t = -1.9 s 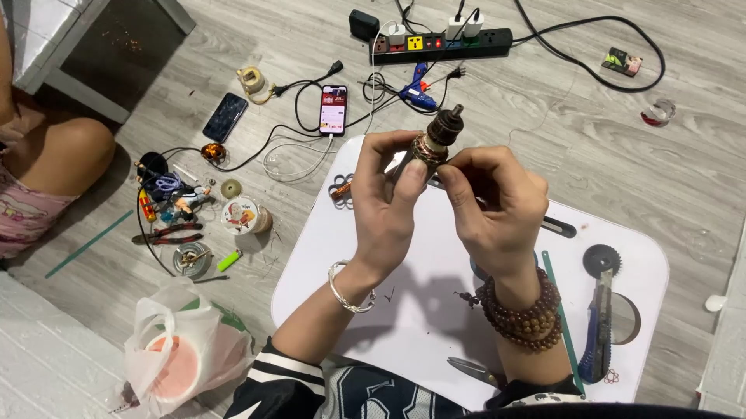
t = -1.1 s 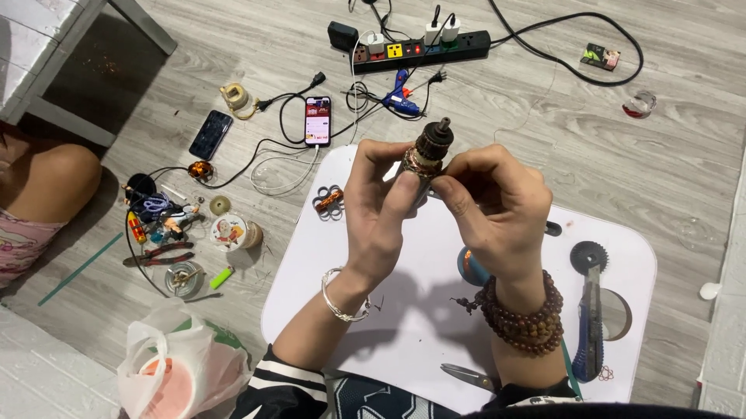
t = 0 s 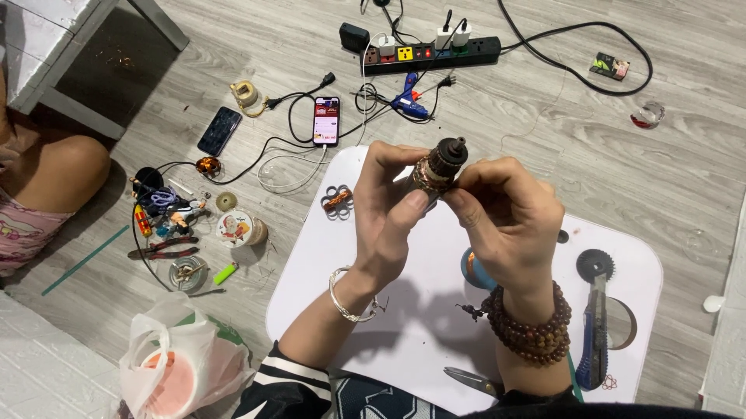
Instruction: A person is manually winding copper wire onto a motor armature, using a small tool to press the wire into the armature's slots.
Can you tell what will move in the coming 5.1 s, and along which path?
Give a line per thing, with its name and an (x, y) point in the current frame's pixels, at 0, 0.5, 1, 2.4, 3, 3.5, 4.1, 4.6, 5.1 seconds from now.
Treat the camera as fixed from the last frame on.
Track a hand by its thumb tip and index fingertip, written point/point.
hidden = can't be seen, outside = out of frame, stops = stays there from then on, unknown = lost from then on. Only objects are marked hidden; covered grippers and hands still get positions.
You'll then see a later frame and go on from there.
left hand: (423, 194)/(424, 159) (424, 191)/(424, 158) (426, 192)/(429, 161) (435, 197)/(442, 157) (431, 201)/(440, 166) (432, 198)/(439, 166) (439, 189)/(449, 165) (438, 200)/(451, 161) (434, 201)/(457, 165)
right hand: (447, 184)/(456, 189) (447, 184)/(456, 189) (452, 183)/(459, 187) (459, 183)/(466, 190) (456, 191)/(465, 196) stops

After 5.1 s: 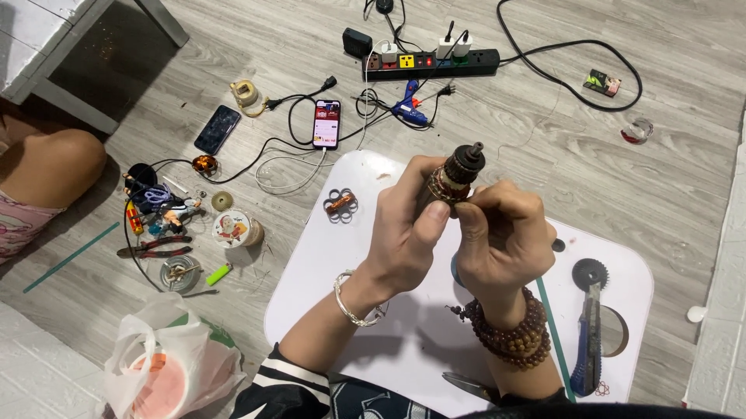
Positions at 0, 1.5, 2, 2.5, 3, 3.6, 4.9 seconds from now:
metal motor armature: (445, 189) (450, 195) (448, 191) (451, 190) (420, 167) (344, 162) (351, 244)
left hand: (442, 204)/(462, 171) (427, 188)/(472, 170) (425, 181)/(467, 165) (425, 182)/(469, 166) (418, 178)/(432, 139) (361, 174)/(382, 127) (362, 256)/(356, 237)
right hand: (466, 194)/(473, 202) (472, 195)/(483, 200) (477, 194)/(485, 200) (483, 190)/(492, 198) (462, 200)/(461, 200) (563, 185)/(562, 184) (532, 186)/(525, 193)

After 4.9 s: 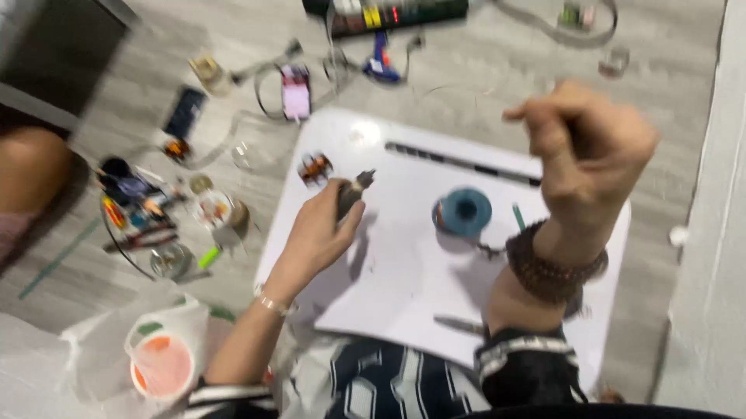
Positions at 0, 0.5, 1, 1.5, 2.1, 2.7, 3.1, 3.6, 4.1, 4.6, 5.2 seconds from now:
metal motor armature: (347, 198) (349, 214) (375, 203) stops
thin copper wire strand: (466, 91) (446, 97) (417, 164) (398, 206) (373, 167) (401, 186) (409, 190) (417, 195) hidden hidden (402, 178)
left hand: (359, 209)/(351, 192) (359, 224)/(349, 203) (420, 207)/(427, 190) (389, 187)/(403, 189) (305, 130)/(324, 119) (375, 167)/(381, 165) (429, 221)/(429, 202) (405, 198)/(404, 175) (436, 215)/(438, 202) (456, 218)/(455, 201) (435, 203)/(438, 199)
right hand: (528, 114)/(520, 124) (529, 119)/(510, 124) (429, 202)/(417, 204) (423, 218)/(410, 217) (437, 212)/(422, 211) (436, 204)/(423, 204) (428, 212)/(417, 213) (448, 212)/(439, 208) (484, 204)/(471, 203) (467, 213)/(459, 209) (453, 225)/(444, 218)

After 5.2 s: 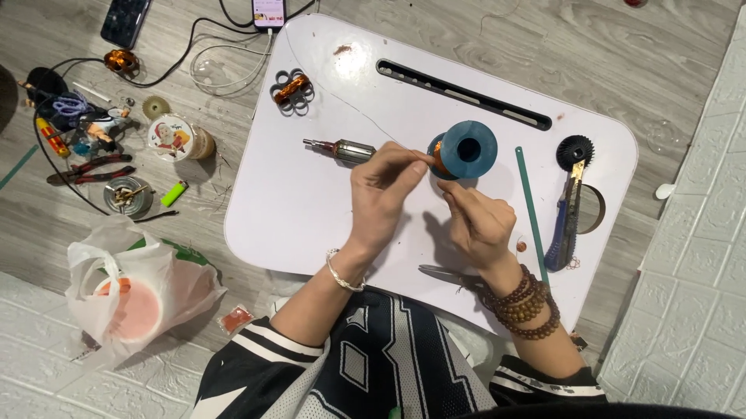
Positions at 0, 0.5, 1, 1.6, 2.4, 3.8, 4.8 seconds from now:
thin copper wire strand: (385, 130) (408, 159) (393, 147) (373, 130) (339, 95) (396, 152) (375, 148)
left hand: (426, 165)/(431, 158) (377, 133)/(385, 129) (345, 107)/(350, 101) (287, 58)/(295, 51) outside (423, 189)/(427, 186) (330, 110)/(332, 106)
right hand: (449, 187)/(438, 179) (449, 194)/(438, 186) (449, 194)/(438, 188) (452, 195)/(439, 192) (446, 202)/(440, 192) (431, 187)/(421, 181) (425, 192)/(414, 192)

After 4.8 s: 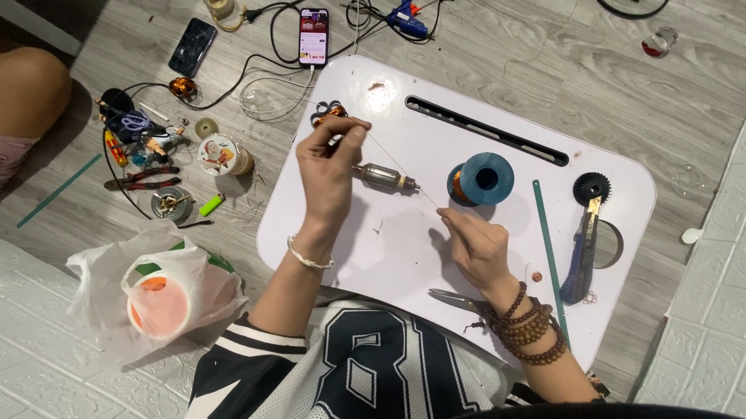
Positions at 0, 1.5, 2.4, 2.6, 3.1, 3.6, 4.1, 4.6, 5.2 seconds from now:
thin copper wire strand: (402, 168) (345, 129) (352, 141) (371, 161) (410, 202) (440, 234) (455, 230) (470, 227) (493, 271)
left hand: (365, 130)/(367, 127) outside outside outside (421, 251)/(434, 218) (412, 289)/(405, 286) (442, 210)/(436, 214) (472, 210)/(476, 216) (478, 208)/(478, 221)
right hand: (446, 212)/(437, 212) (443, 220)/(436, 209) (445, 219)/(439, 207) (451, 217)/(444, 207) (430, 239)/(425, 233) (469, 223)/(459, 226) (460, 223)/(449, 231) (473, 242)/(468, 258) (518, 347)/(517, 367)

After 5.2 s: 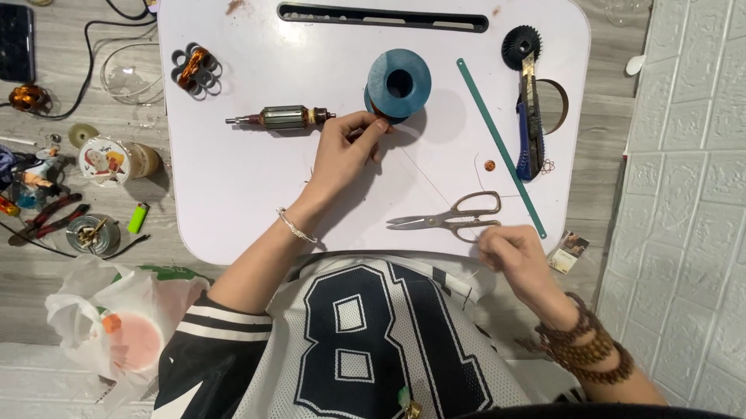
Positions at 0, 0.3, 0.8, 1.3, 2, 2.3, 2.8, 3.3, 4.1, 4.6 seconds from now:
metal motor armature: (283, 118) (283, 118) (283, 118) (283, 118) (285, 129) (286, 134) (287, 166) (295, 146) (300, 130) (304, 135)
blue spool of copper wire: (396, 86) (396, 86) (396, 86) (400, 78) (418, 68) (410, 62) stops
thin copper wire strand: (429, 180) (440, 186) hidden hidden (454, 162) (421, 164) hidden hidden (320, 98) (325, 84)
left hand: (386, 121)/(393, 135) (383, 123)/(393, 135) (390, 118)/(360, 90) (396, 106)/(415, 50) (394, 94)/(427, 15) (289, 157)/(284, 114) (277, 183)/(254, 143) (231, 117)/(268, 97) (268, 139)/(280, 78) (257, 137)/(280, 67)
right hand: (481, 243)/(485, 261) (532, 280)/(528, 293) (601, 294)/(590, 301) (614, 269)/(604, 271) (605, 265)/(595, 271) (524, 275)/(512, 274) (370, 157)/(357, 165) (341, 134)/(327, 133) (407, 58)/(388, 51) (402, 54)/(386, 41)

